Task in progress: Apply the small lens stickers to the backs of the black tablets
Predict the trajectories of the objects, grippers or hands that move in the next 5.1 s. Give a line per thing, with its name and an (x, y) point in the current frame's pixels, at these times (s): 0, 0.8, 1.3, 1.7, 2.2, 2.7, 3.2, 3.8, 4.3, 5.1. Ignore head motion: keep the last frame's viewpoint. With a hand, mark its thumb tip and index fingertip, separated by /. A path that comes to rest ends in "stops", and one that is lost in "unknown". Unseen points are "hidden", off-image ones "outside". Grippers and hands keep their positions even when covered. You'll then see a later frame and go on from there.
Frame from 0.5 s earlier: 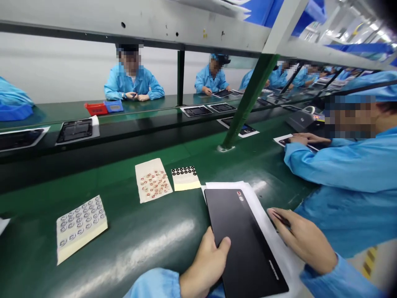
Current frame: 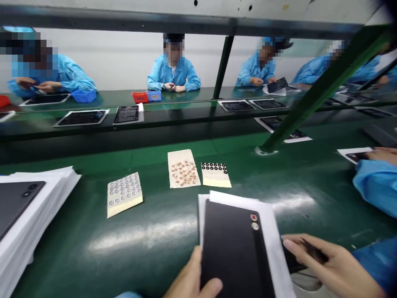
black tablet: (236, 252) (180, 256) stops
white protective sheet: (274, 244) (218, 263) stops
white protective sheet: (236, 198) (182, 206) (182, 206) (182, 206) (182, 206) hidden hidden hidden hidden hidden
black tweezers: (313, 250) (203, 232) (202, 222) (202, 218) (201, 220) (219, 200) (220, 197) (236, 198) (249, 194) (285, 173)
sheet of black round lens stickers: (215, 174) (215, 174) (215, 174) (215, 174) (215, 174) (215, 174) (215, 174) (225, 174) (227, 177) (237, 186)
left hand: (217, 281)/(207, 245) (186, 234)/(192, 229) (192, 225)/(194, 226) (189, 220)/(195, 218) (190, 222)/(197, 219) (184, 195)/(184, 197) (181, 177)/(183, 180) (228, 181)/(225, 195) (239, 185)/(241, 184) (253, 194)/(252, 191)
right hand: (285, 246)/(281, 242) (205, 233)/(210, 232) (205, 223)/(208, 222) (204, 219)/(207, 219) (208, 225)/(205, 220) (221, 193)/(217, 187) (226, 189)/(225, 190) (241, 188)/(236, 187) (242, 189)/(237, 189) (269, 167)/(265, 172)

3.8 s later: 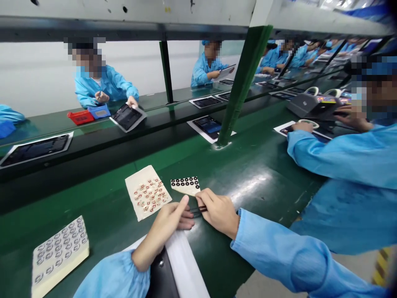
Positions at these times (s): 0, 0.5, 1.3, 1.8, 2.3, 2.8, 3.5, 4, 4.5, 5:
black tweezers: (198, 210) (210, 201) (236, 169) (171, 286) outside (85, 284) (83, 251) (89, 235) (171, 253) (170, 284)
sheet of black round lens stickers: (186, 186) (190, 187) (202, 193) stops
sheet of gray lens stickers: (60, 255) (60, 255) (60, 255) (60, 255) (60, 255) (59, 259) (80, 262) (83, 261) (63, 255) (63, 255)
left hand: (187, 195)/(189, 209) (200, 194)/(203, 191) (213, 200)/(214, 196) outside/(139, 270) (81, 278)/(88, 257) (60, 284)/outside (50, 291)/(82, 259) (60, 285)/(82, 256) (69, 276)/(64, 254) (132, 258)/(134, 249)
right hand: (201, 198)/(198, 198) (203, 198)/(199, 199) (222, 167)/(222, 172) (179, 267)/(163, 270) (173, 278)/(160, 277) (85, 271)/(90, 263) (71, 266)/(84, 261) (75, 247)/(87, 247) (163, 256)/(162, 255) (177, 265)/(160, 261)

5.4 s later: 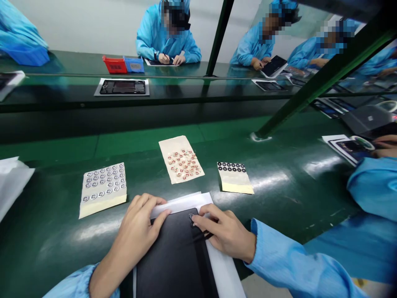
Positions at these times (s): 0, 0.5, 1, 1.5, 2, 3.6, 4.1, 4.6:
black tablet: (174, 258) (174, 258) (174, 258) (188, 251) (184, 253) (192, 253) (52, 262) outside
white protective sheet: (222, 273) (222, 273) (222, 275) (177, 199) (175, 201) (185, 197) (82, 222) outside
black tweezers: (202, 237) (207, 242) (213, 231) (241, 220) (224, 193) hidden hidden (208, 223)
left hand: (169, 210)/(165, 207) (168, 213)/(168, 214) (167, 211)/(165, 214) (154, 203)/(160, 204) (164, 220)/(168, 202) (164, 212)/(160, 196) unknown
right hand: (209, 225)/(194, 219) (197, 230)/(188, 215) (199, 232)/(209, 237) (218, 218)/(215, 222) (213, 193)/(213, 199) (205, 211)/(203, 208) (219, 210)/(209, 202) (214, 228)/(208, 223)

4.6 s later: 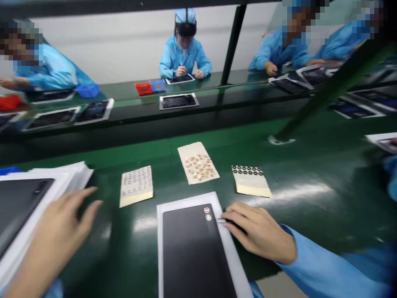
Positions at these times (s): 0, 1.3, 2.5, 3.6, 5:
black tweezers: (223, 220) (212, 211) (251, 202) (258, 208) hidden
sheet of black round lens stickers: (251, 180) (251, 180) (244, 175) (245, 186) (245, 191)
left hand: (103, 206)/(102, 196) (205, 211)/(208, 211) (215, 170)/(211, 176) (241, 185)/(239, 187) (156, 200)/(157, 196)
right hand: (229, 225)/(224, 221) (220, 216)/(216, 209) (255, 194)/(254, 197) (260, 202)/(257, 202) (218, 230)/(210, 219)

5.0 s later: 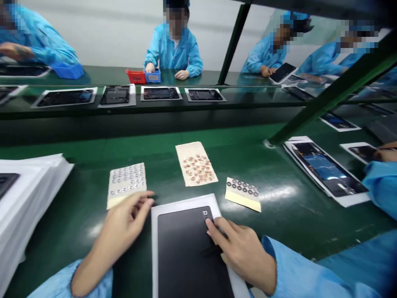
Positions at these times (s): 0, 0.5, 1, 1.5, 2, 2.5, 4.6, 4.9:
black tablet: (189, 255) (189, 255) (189, 255) (189, 255) (189, 255) (189, 255) (195, 255) (199, 268)
white protective sheet: (186, 204) (186, 204) (186, 204) (186, 204) (186, 204) (186, 204) (239, 257) (203, 231)
black tweezers: hidden (140, 214) (153, 191) (192, 186) (222, 217) (212, 236) (234, 224) (252, 255)
sheet of gray lens stickers: (127, 183) (124, 188) (133, 200) (123, 191) stops
left hand: (151, 202)/(150, 197) (102, 196)/(103, 210) (136, 206)/(141, 197) (124, 201)/(126, 193) (183, 224)/(185, 214) (188, 219)/(190, 214) (169, 254)/(165, 239) unknown
right hand: (218, 233)/(208, 222) (145, 202)/(142, 198) (143, 198)/(143, 200) (181, 192)/(185, 198) (215, 214)/(215, 216) (218, 226)/(204, 213) (216, 227)/(210, 222) (223, 247)/(220, 239)

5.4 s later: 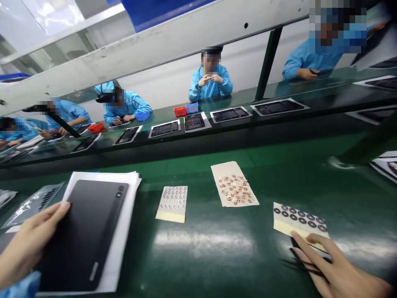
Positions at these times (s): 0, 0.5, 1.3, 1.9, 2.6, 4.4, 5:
black tablet: (156, 229) (113, 197) stops
black tablet: (392, 167) (392, 167) outside outside outside (232, 270) (237, 275)
white protective sheet: (170, 218) (127, 198) stops
white protective sheet: (381, 166) (381, 166) outside outside outside outside (277, 290)
black tweezers: (284, 232) (273, 198) outside outside outside (255, 240) (252, 229)
sheet of black round lens stickers: (277, 195) (264, 176) stops

